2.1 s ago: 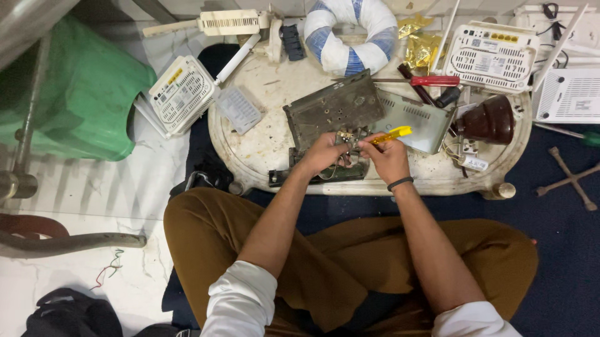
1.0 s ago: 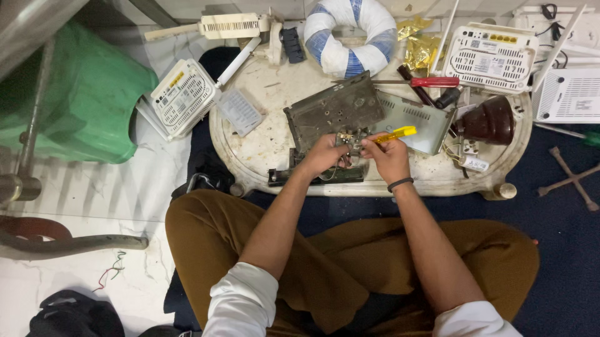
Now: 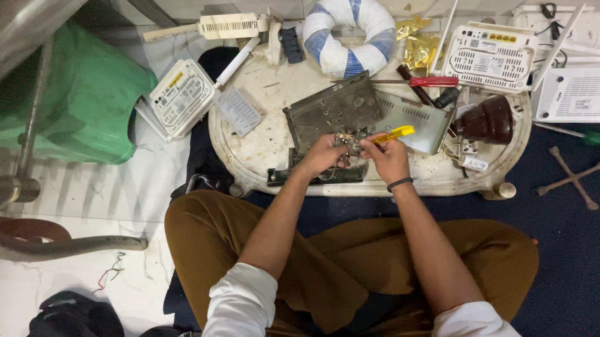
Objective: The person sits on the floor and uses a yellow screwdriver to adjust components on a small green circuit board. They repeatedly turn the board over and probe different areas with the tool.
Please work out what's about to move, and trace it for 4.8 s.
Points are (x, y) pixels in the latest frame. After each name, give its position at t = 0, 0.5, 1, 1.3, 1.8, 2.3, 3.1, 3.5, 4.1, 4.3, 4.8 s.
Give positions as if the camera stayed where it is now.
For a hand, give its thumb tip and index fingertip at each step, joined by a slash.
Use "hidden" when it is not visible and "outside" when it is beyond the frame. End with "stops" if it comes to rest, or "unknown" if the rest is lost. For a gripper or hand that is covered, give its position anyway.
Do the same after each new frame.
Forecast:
yellow screwdriver: (390, 136) (388, 136) (389, 135) (388, 132) (403, 135) (392, 140) (383, 143) (390, 137) (384, 139) stops
left hand: (349, 147)/(352, 150) (349, 146)/(353, 149) (347, 145)/(351, 147) (349, 145)/(353, 147) (346, 142)/(349, 141) stops
right hand: (364, 142)/(364, 143) (361, 144)/(363, 144) (361, 142)/(362, 141) (362, 141)/(362, 141) (374, 135)/(374, 133) (366, 140)/(366, 134) (359, 144)/(358, 140) stops

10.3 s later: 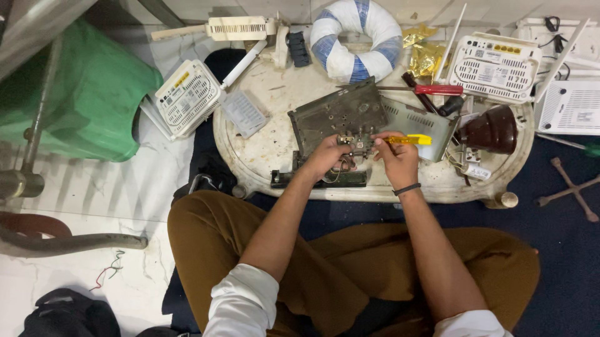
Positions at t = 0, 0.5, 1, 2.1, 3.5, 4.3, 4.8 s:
yellow screwdriver: (403, 140) (403, 130) (389, 136) (387, 135) (370, 138) (371, 138) (378, 135)
right hand: (377, 140)/(377, 136) (393, 142)/(386, 137) (371, 143)/(372, 143) (370, 145)/(371, 144) (361, 148)/(365, 142) (361, 149)/(368, 137) (367, 144)/(369, 138)

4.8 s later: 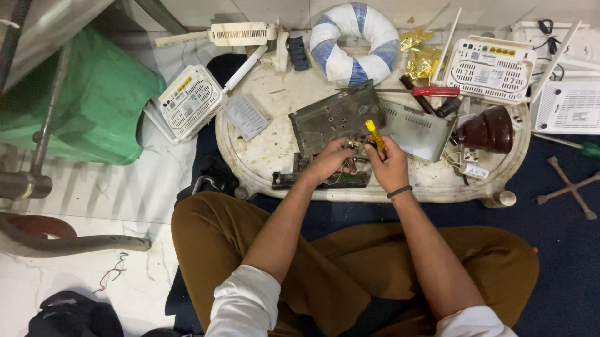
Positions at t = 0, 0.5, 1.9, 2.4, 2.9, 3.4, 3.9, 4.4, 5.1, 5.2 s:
yellow screwdriver: (377, 138) (399, 137) (388, 136) (380, 133) (374, 126) (375, 129) (387, 140) (408, 150) (385, 157) (386, 157)
small green circuit board: (356, 148) (359, 147) (355, 140) (355, 142) (354, 135) (352, 135) (358, 151) (362, 149) (353, 147) (354, 146)
left hand: (354, 150)/(360, 147) (347, 154)/(361, 141) (356, 151)/(356, 136) (359, 151)/(355, 137) (361, 140)/(355, 129) (355, 142)/(351, 129) (363, 164)/(360, 146) (364, 160)/(362, 147) (361, 153)/(359, 139) (361, 155)/(359, 140)
right hand: (367, 146)/(369, 140) (389, 139)/(387, 137) (376, 144)/(385, 131) (370, 143)/(378, 128) (363, 141)/(376, 121) (367, 140)/(374, 126) (371, 150)/(375, 137) (392, 145)/(381, 139) (365, 151)/(366, 146) (365, 149)/(365, 146)

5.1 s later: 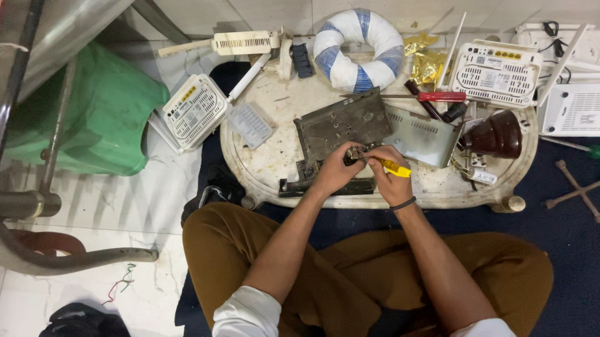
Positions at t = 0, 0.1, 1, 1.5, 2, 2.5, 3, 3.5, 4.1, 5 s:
small green circuit board: (357, 154) (358, 154) (358, 157) (356, 161) (360, 158) (358, 152) (356, 154) (355, 153) (355, 157) (345, 151)
left hand: (365, 161)/(363, 147) (365, 163)/(363, 147) (364, 164)/(362, 152) (360, 168)/(365, 151) (358, 166)/(362, 152) (359, 158)/(353, 134) (355, 149)/(354, 143) (347, 144)/(353, 140) (351, 146)/(354, 142) (334, 141)/(356, 129)
right hand: (369, 159)/(370, 155) (369, 158)/(369, 154) (374, 160)/(374, 149) (365, 162)/(367, 152) (375, 155)/(381, 147) (371, 156)/(378, 147) (367, 159)/(373, 146) (367, 159)/(372, 149) (368, 163)/(369, 149) (367, 161)/(363, 148)

